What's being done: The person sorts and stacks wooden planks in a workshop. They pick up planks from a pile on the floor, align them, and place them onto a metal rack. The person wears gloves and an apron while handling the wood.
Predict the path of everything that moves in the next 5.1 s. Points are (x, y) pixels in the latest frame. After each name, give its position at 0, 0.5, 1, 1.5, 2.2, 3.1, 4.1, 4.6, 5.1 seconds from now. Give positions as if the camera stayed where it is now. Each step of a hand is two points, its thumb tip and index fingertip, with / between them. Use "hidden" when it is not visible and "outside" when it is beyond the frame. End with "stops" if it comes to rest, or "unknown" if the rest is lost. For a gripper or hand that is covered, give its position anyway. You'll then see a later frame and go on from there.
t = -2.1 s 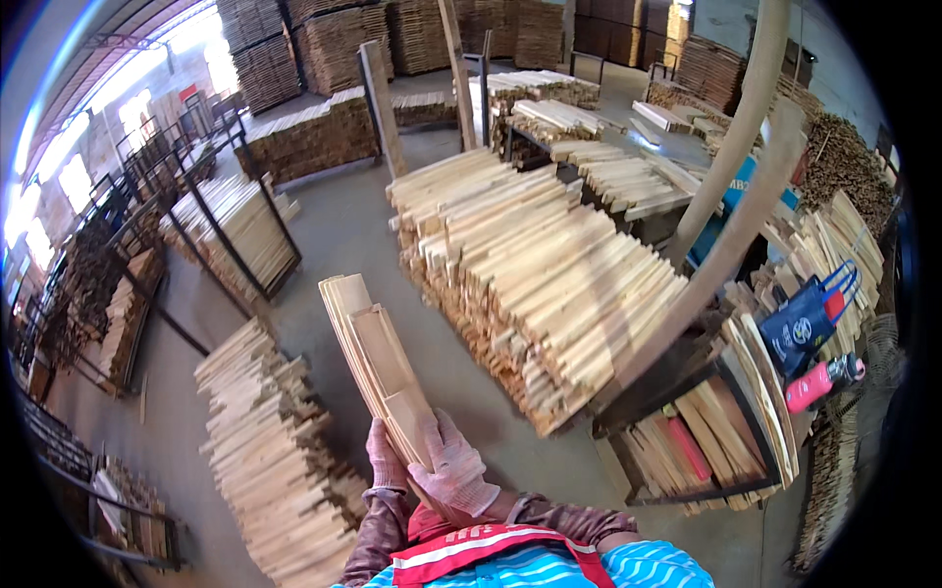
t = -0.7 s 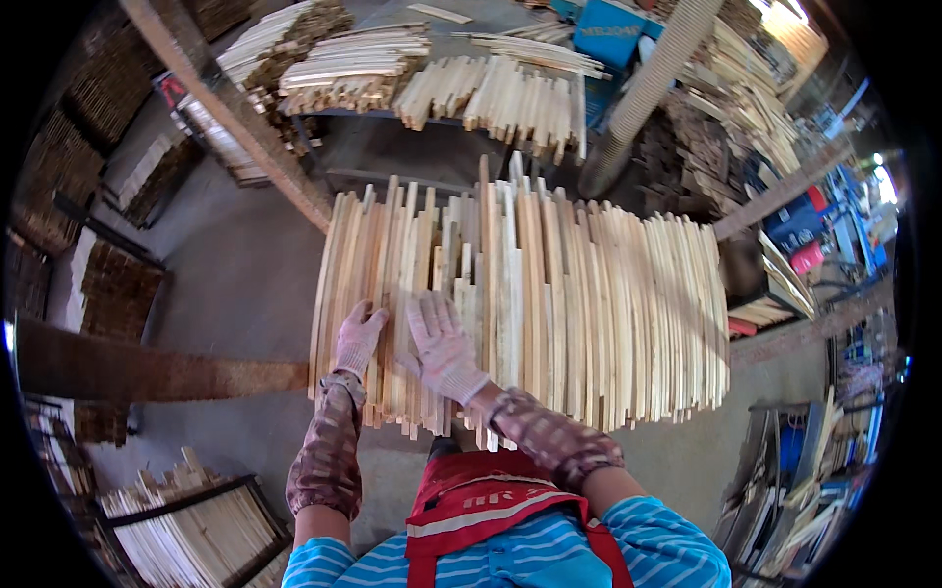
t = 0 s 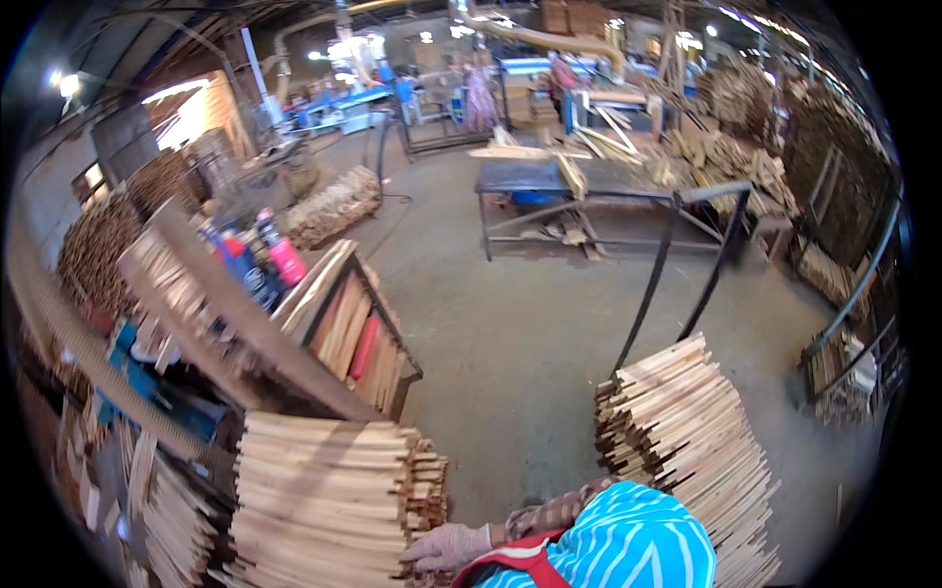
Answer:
short pale plank: hidden hidden hidden hidden hidden (585, 158) (529, 159) (513, 146) (513, 146)
wide tan plank: hidden hidden hidden hidden hidden (595, 139) (608, 162) (600, 153) (593, 158)
left hand: (298, 577)/(281, 570) (419, 338)/(416, 332) (539, 223)/(537, 219) (571, 190)/(568, 187) (615, 151)/(612, 152) (612, 157)/(605, 158) (550, 144)/(544, 146) (605, 154)/(606, 161) (598, 158)/(603, 167)
right hand: (420, 570)/(406, 560) (474, 397)/(466, 394) (527, 272)/(530, 276) (583, 214)/(583, 218) (630, 179)/(631, 183) (615, 167)/(616, 161) (632, 172)/(634, 176) (617, 165)/(616, 170) (612, 156)/(615, 156)

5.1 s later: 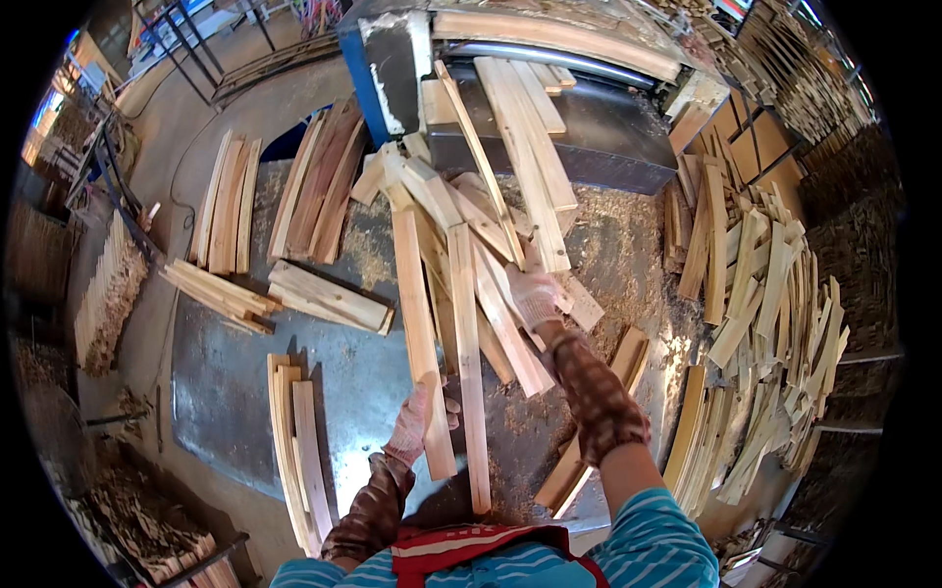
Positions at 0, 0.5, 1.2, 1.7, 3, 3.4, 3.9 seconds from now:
wide tan plank: (421, 341) (410, 374) (665, 423) (685, 423) hidden hidden hidden
long narrow pinkish plank: (469, 365) (474, 371) (468, 389) stops
bunch of narrow yellowish slats: hidden hidden hidden (493, 212) (525, 368) (532, 423) (386, 432)
left hand: (423, 380)/(446, 385) (397, 398)/(434, 406) (499, 454)/(497, 422) (504, 278)/(463, 246) (523, 397)/(511, 377) (541, 475)/(507, 442) (436, 481)/(395, 472)
right hand: (514, 272)/(530, 253) (463, 422)/(495, 387) (647, 475)/(658, 460) (669, 445)/(694, 426) (519, 434)/(530, 406) (511, 504)/(521, 482) (433, 515)/(428, 494)

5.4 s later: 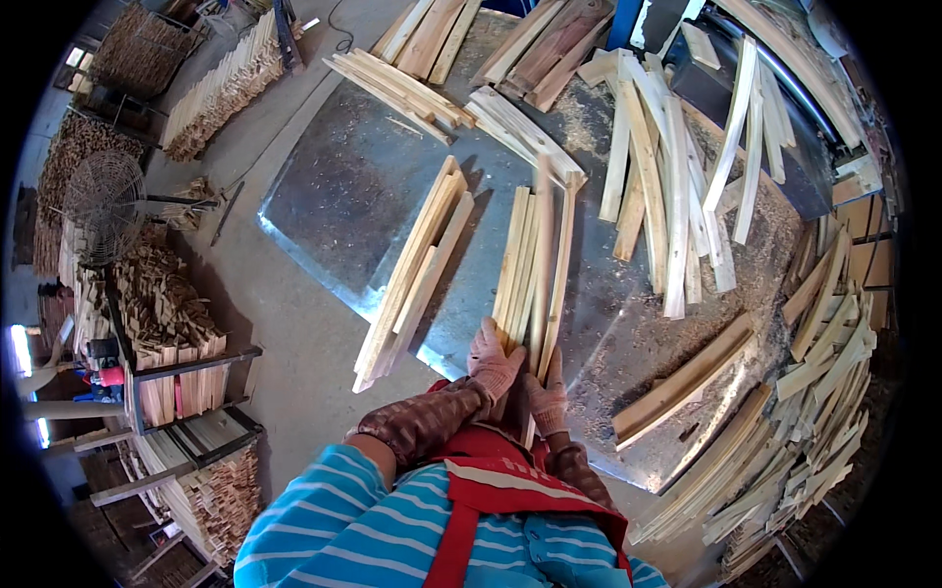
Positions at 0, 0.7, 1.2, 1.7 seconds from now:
small stack of pale and pinkish planks: (415, 272) (410, 268) (402, 467) (494, 568)
bunch of narrow yellowish slats: (515, 287) (516, 301) (474, 398) (498, 450)
left hand: (518, 351)/(491, 322) (417, 303)/(392, 271) (411, 470)/(421, 429) (488, 561)/(498, 546)
right hand: (530, 375)/(563, 347) (525, 370)/(555, 349) (481, 434)/(474, 414) (499, 544)/(504, 538)

